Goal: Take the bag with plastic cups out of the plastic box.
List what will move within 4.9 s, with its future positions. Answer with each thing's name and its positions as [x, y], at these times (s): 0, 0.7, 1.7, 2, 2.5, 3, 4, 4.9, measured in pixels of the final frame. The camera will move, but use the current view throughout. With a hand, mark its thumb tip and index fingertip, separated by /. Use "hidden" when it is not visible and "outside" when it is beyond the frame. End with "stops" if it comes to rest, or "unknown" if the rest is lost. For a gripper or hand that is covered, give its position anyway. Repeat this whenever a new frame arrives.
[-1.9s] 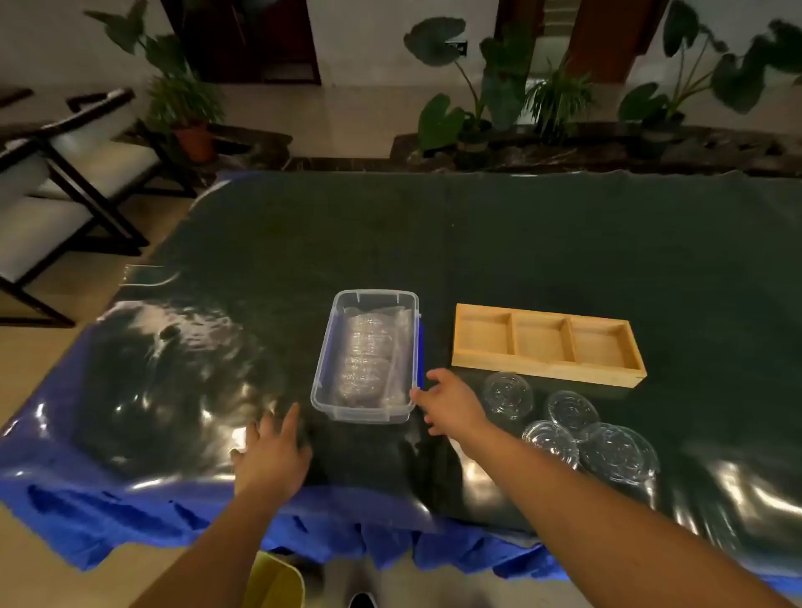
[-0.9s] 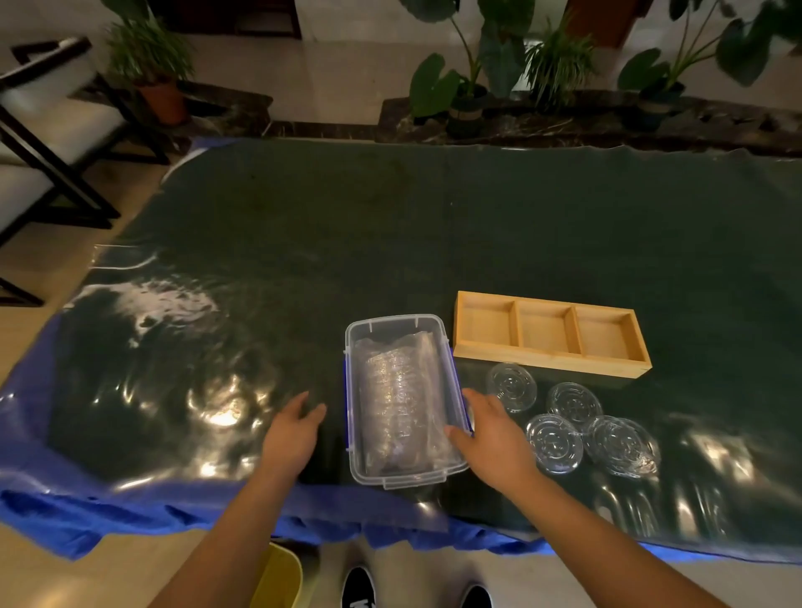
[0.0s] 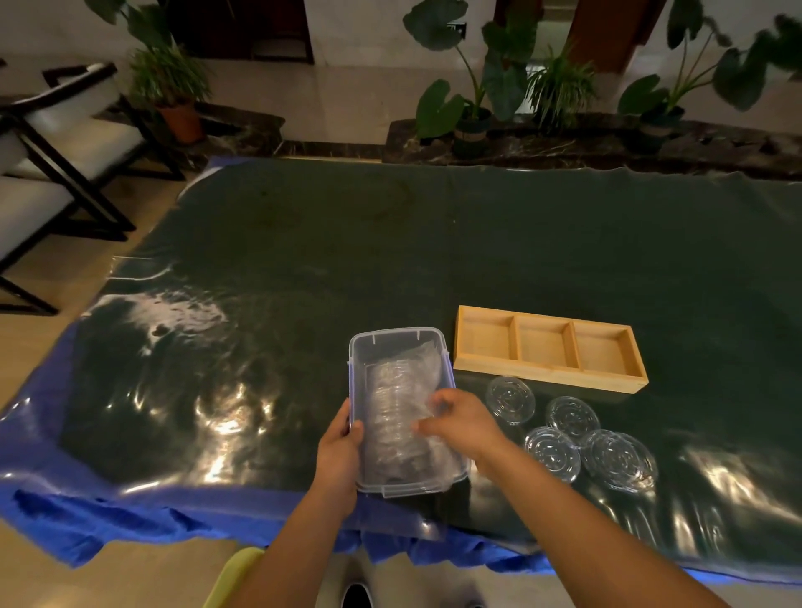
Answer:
clear plastic bag: [403, 411] [415, 402] [440, 456] [427, 443] [429, 411] [419, 394] [504, 405] [441, 418]
left hand: [358, 427]/[358, 401] [412, 452]/[413, 391] [409, 458]/[439, 444] [369, 461]/[396, 448] [332, 441]/[365, 438] [323, 438]/[345, 431] [415, 340]/[425, 366] [368, 357]/[393, 361]
right hand: [412, 429]/[422, 413] [413, 402]/[421, 385] [412, 393]/[455, 281] [499, 305]/[484, 319] [562, 321]/[548, 306] [566, 367]/[551, 333] [623, 348]/[651, 362] [499, 475]/[487, 403]

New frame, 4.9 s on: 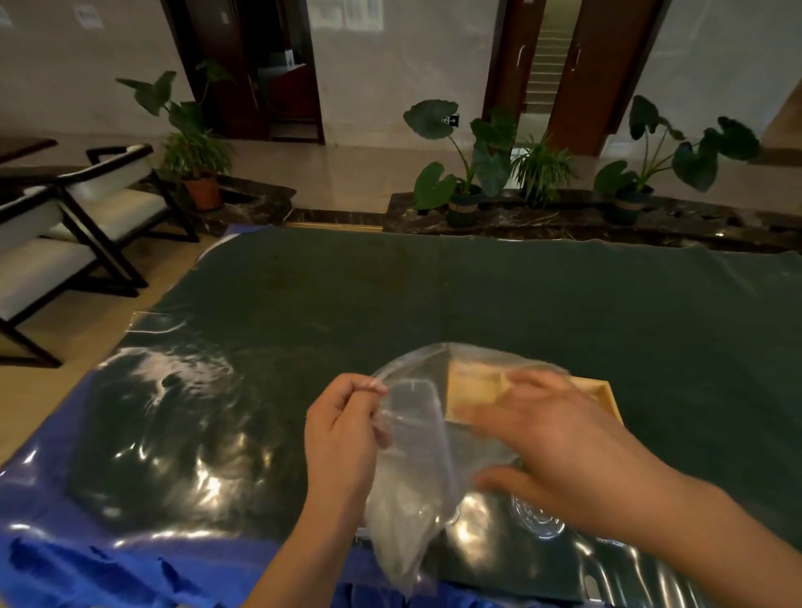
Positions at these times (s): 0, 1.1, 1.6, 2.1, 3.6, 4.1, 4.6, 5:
clear plastic bag: [426, 451] [442, 409] [528, 357] [528, 469] [504, 504] [492, 508] [500, 511] [514, 495]
stack of clear plastic cup lids: hidden hidden hidden hidden [436, 435] [450, 443] [465, 452] [488, 444]
left hand: [366, 398]/[386, 400] [360, 487]/[366, 487] [398, 408]/[440, 419] [430, 418]/[417, 381] [428, 452]/[430, 426] [411, 458]/[422, 436] [413, 447]/[417, 439] [389, 433]/[399, 425]
right hand: [470, 492]/[462, 435] [451, 374]/[469, 389] unknown

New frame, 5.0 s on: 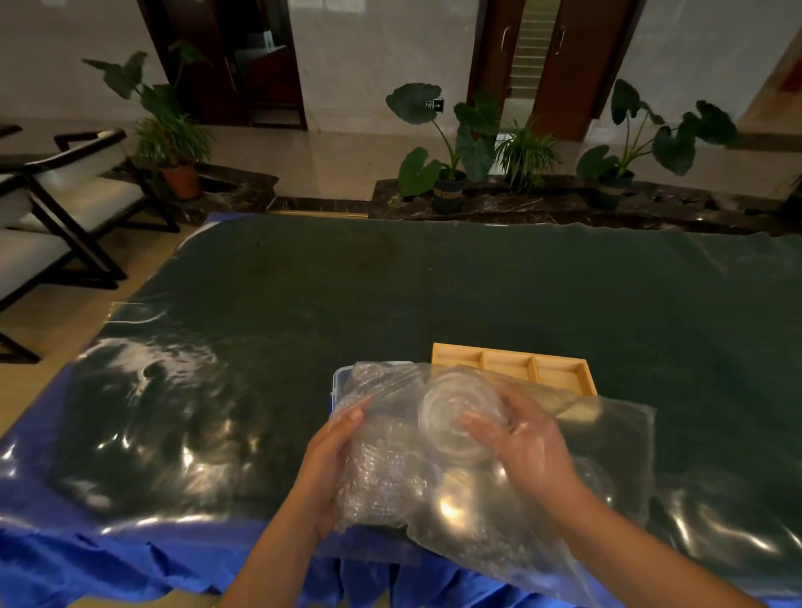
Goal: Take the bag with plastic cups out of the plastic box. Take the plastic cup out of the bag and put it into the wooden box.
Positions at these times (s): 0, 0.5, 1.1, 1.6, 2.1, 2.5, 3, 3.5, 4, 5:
clear plastic bag: [489, 464] [449, 424] [408, 374] [398, 344] [397, 330] [393, 330] [387, 338] [399, 347] [497, 399] [515, 438]
stack of clear plastic cup lids: [461, 415] [551, 373] [565, 337] [478, 356] [456, 366] stops
left hand: [368, 410]/[380, 403] [348, 406]/[365, 399] [326, 399]/[342, 390] [339, 381]/[351, 374] [342, 368]/[357, 365] [339, 367]/[352, 364] [331, 376]/[343, 372] [329, 370]/[341, 367] [383, 360]/[393, 360] [397, 377]/[412, 390]
right hand: [458, 414]/[468, 390] [560, 374]/[551, 362] [570, 332]/[570, 331] [476, 346]/[490, 345] [459, 353]/[469, 350] [462, 351]/[476, 336] [468, 357]/[473, 349] [521, 299]/[521, 286] [428, 396]/[390, 351] [417, 399]/[413, 362]

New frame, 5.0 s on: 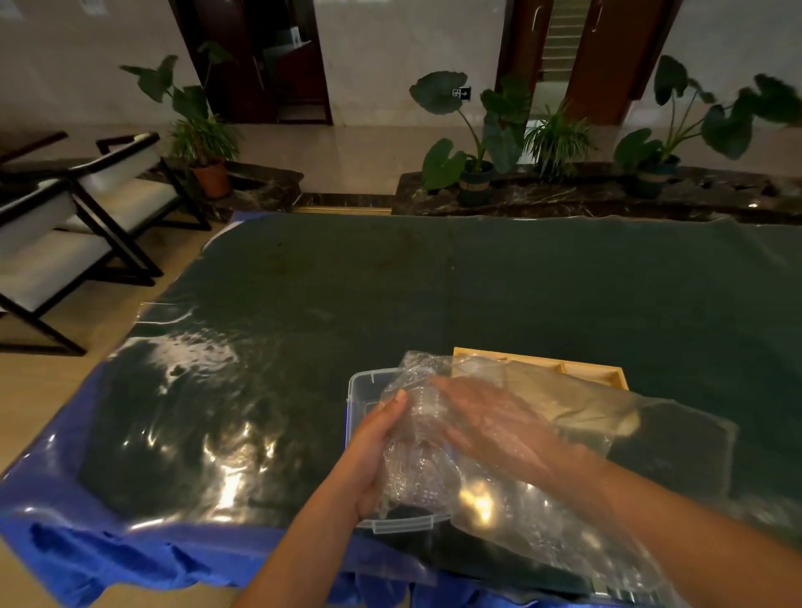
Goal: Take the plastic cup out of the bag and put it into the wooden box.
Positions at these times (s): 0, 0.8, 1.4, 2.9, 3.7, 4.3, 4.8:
clear plastic bag: [539, 464] [471, 414] [434, 380] [417, 356] [543, 434] [549, 472] [560, 473]
stack of clear plastic cup lids: [432, 414] [536, 372] [608, 337] [535, 382] stops
stack of clear plastic cup lids: hidden [393, 459] [391, 440] [372, 427] [421, 446] [420, 448] [443, 445]
left hand: [410, 393]/[427, 404] [380, 394]/[393, 398] [359, 396]/[384, 403] [340, 385]/[372, 389] [414, 377]/[424, 382] [403, 389]/[431, 402] [420, 391]/[453, 406]
right hand: [430, 418]/[428, 376] [542, 371]/[538, 365] [611, 339]/[621, 334] [550, 374]/[555, 365] [475, 437]/[446, 397] [449, 446]/[431, 432] [453, 441]/[449, 401]

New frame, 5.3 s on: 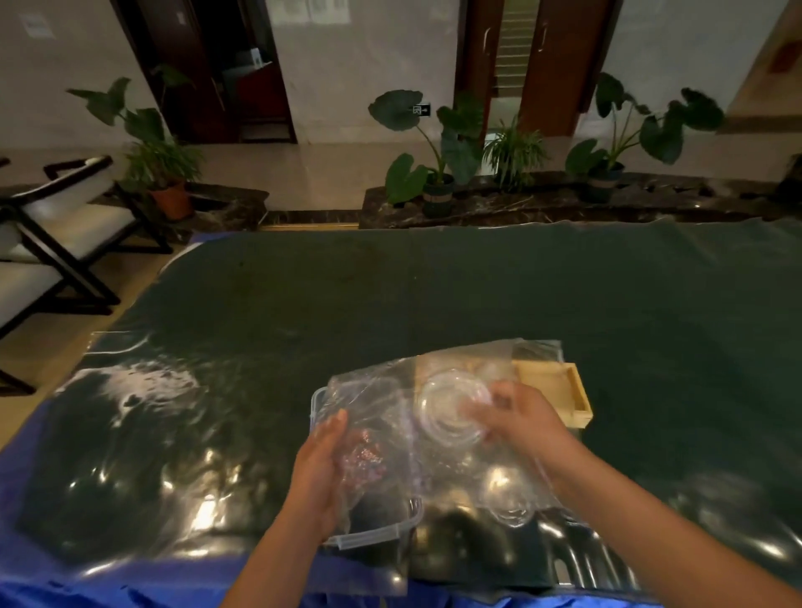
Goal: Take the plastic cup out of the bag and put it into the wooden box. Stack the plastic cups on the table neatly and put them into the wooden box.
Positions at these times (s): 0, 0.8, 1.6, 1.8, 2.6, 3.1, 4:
clear plastic bag: [439, 432] [404, 428] [403, 417] [404, 411] [377, 399] [265, 427] [198, 427]
stack of clear plastic cup lids: [452, 406] [567, 366] [546, 386] stops
left hand: [350, 415]/[364, 417] [328, 435]/[329, 422] [327, 423]/[339, 425] [336, 420]/[340, 414] [312, 425]/[316, 422] [201, 476]/[215, 470] [175, 439]/[151, 469]
right hand: [463, 404]/[465, 405] [576, 366]/[583, 364] [557, 381]/[570, 367] [558, 381]/[563, 374] [505, 388]/[503, 380] [402, 463]/[398, 434] [402, 465]/[403, 434]

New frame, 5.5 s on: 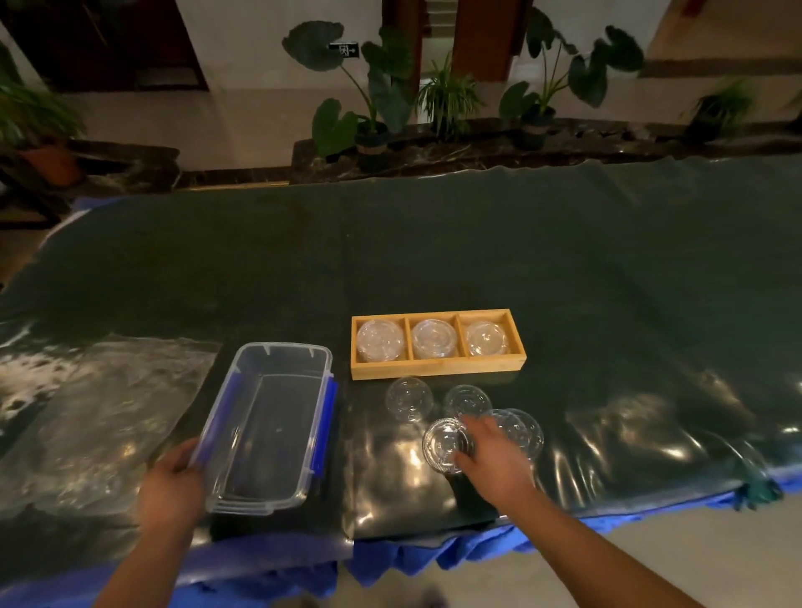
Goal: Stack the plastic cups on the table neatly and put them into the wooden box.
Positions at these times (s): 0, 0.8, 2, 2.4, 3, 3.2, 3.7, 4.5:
clear plastic cup lid: [447, 445] [421, 447] [375, 468] [388, 470] [408, 481] [408, 481] [402, 478] [392, 477]
clear plastic cup lid: [409, 400] [409, 400] [377, 465] [389, 467] [409, 478] [409, 478] [403, 475] [393, 474]
clear plastic cup lid: [508, 431] [508, 431] [509, 430] [485, 437] [461, 461] [465, 463] [524, 432] [492, 403]
clear plastic cup lid: [523, 434] [523, 434] [523, 434] [523, 434] [523, 434] [523, 434] [526, 429] [496, 406]
left hand: [197, 474]/[201, 447] [408, 422]/[429, 444] [373, 457]/[376, 444] [389, 461]/[390, 445] [412, 469]/[411, 454] [406, 470]/[409, 454] [396, 466]/[401, 452] [396, 464]/[396, 451]
right hand: [453, 453]/[460, 419] [448, 456]/[448, 456] [521, 420]/[531, 439] [501, 427]/[511, 425] [466, 451]/[476, 431] [468, 456]/[475, 438] [533, 439]/[535, 414] [499, 408]/[504, 395]

